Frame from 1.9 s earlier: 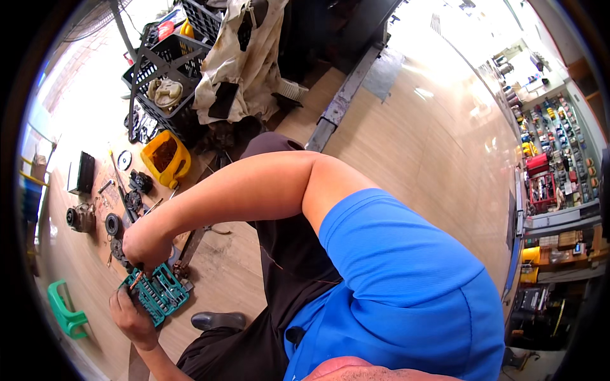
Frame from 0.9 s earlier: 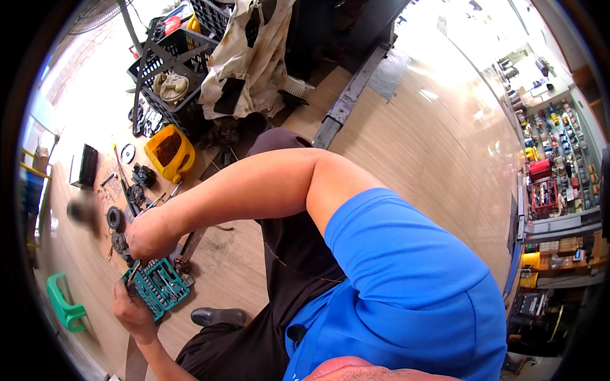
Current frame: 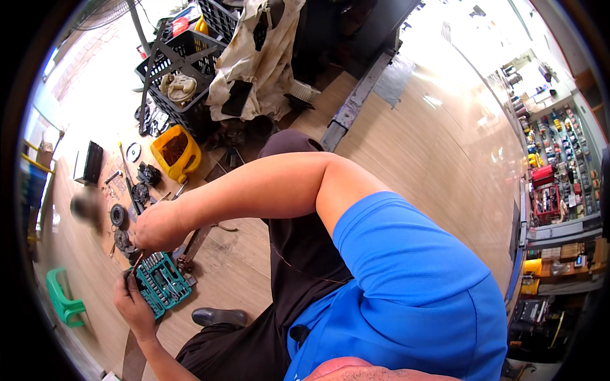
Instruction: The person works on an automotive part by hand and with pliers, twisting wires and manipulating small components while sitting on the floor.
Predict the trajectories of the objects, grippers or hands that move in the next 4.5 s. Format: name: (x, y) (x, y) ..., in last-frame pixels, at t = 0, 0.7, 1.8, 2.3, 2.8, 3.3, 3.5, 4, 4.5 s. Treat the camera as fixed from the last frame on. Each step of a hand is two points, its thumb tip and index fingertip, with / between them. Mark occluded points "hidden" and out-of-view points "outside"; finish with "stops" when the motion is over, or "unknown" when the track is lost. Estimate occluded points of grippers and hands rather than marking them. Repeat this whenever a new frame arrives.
twisted copper wire bundle: (137, 264) (137, 266) (137, 250) (139, 253) (143, 258) (142, 257) (147, 254) (139, 228) (136, 236)
left hand: (128, 276)/(128, 272) (127, 275)/(127, 272) (130, 264)/(135, 260) (127, 263)/(136, 261) (127, 263)/(137, 263) (126, 263)/(136, 263) (130, 261)/(139, 260) (156, 274)/(150, 273) (152, 271)/(146, 272)
right hand: (153, 253)/(153, 243) (153, 259)/(155, 252) (147, 239)/(149, 226) (157, 246)/(151, 236) (154, 254)/(155, 247) (154, 253)/(159, 245) (158, 250)/(162, 245) (154, 231)/(158, 228) (146, 227)/(152, 229)

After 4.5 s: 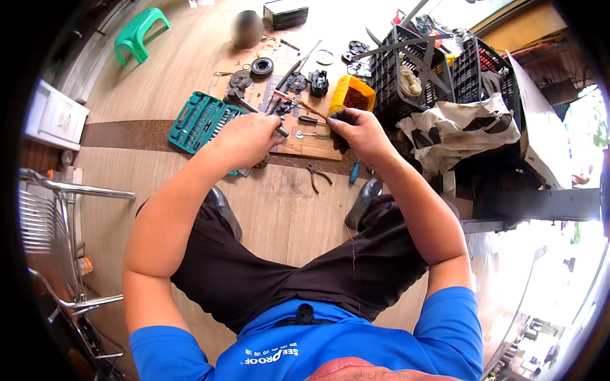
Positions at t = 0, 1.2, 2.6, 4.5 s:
twisted copper wire bundle: (311, 110) (310, 124) (309, 130) (301, 120)
left hand: (279, 140)/(271, 131) (294, 130)/(294, 132) (293, 134)/(296, 128) (287, 120)/(284, 109)
right hand: (329, 120)/(326, 126) (326, 123)/(323, 121) (322, 131)/(317, 134) (324, 124)/(325, 124)

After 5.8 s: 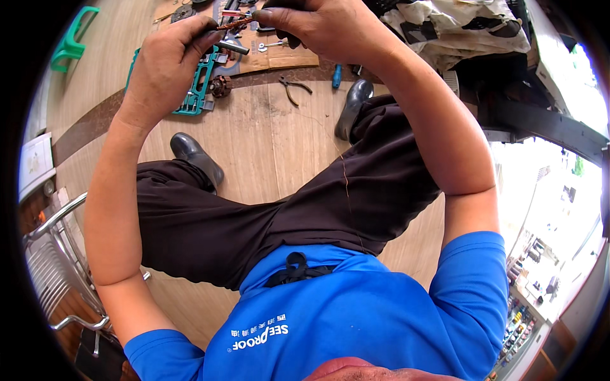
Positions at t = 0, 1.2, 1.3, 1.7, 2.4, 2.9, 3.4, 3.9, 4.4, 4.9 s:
twisted copper wire bundle: (235, 24) (211, 29) (209, 26) (179, 25) (185, 24) (211, 26) (209, 35) (214, 36) stops
left hand: (211, 34)/(213, 25) (176, 44)/(176, 38) (174, 41)/(174, 36) (152, 42)/(152, 39) (162, 37)/(159, 33) (190, 32)/(186, 29) (188, 39)/(191, 30) stops
right hand: (263, 12)/(266, 23) (337, 98)/(341, 100) (342, 95)/(345, 94) (335, 95)/(337, 96) (288, 35)/(292, 38) (239, 17)/(230, 19) (231, 24)/(240, 22) (245, 26)/(242, 24) (250, 27)/(246, 24) (256, 14)/(251, 7)

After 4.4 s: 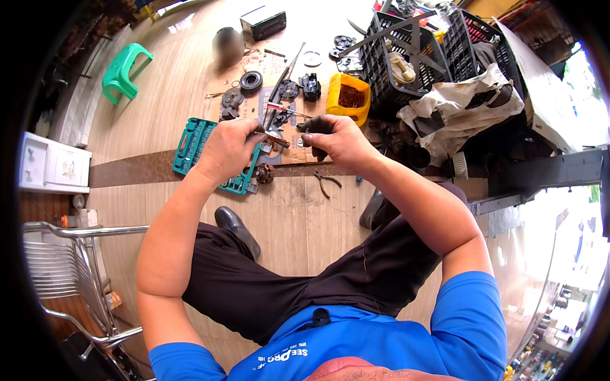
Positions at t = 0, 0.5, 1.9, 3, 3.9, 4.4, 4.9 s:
left hand: (261, 135)/(259, 132) (259, 138)/(258, 131) (261, 139)/(259, 133) (263, 141)/(260, 136) (265, 142)/(262, 137) (266, 144)/(268, 138) (268, 145)/(271, 140)
right hand: (304, 139)/(300, 135) (309, 130)/(303, 121) (309, 132)/(305, 126) (306, 147)/(298, 128) (304, 150)/(295, 132) (309, 147)/(297, 135) (302, 150)/(300, 136)

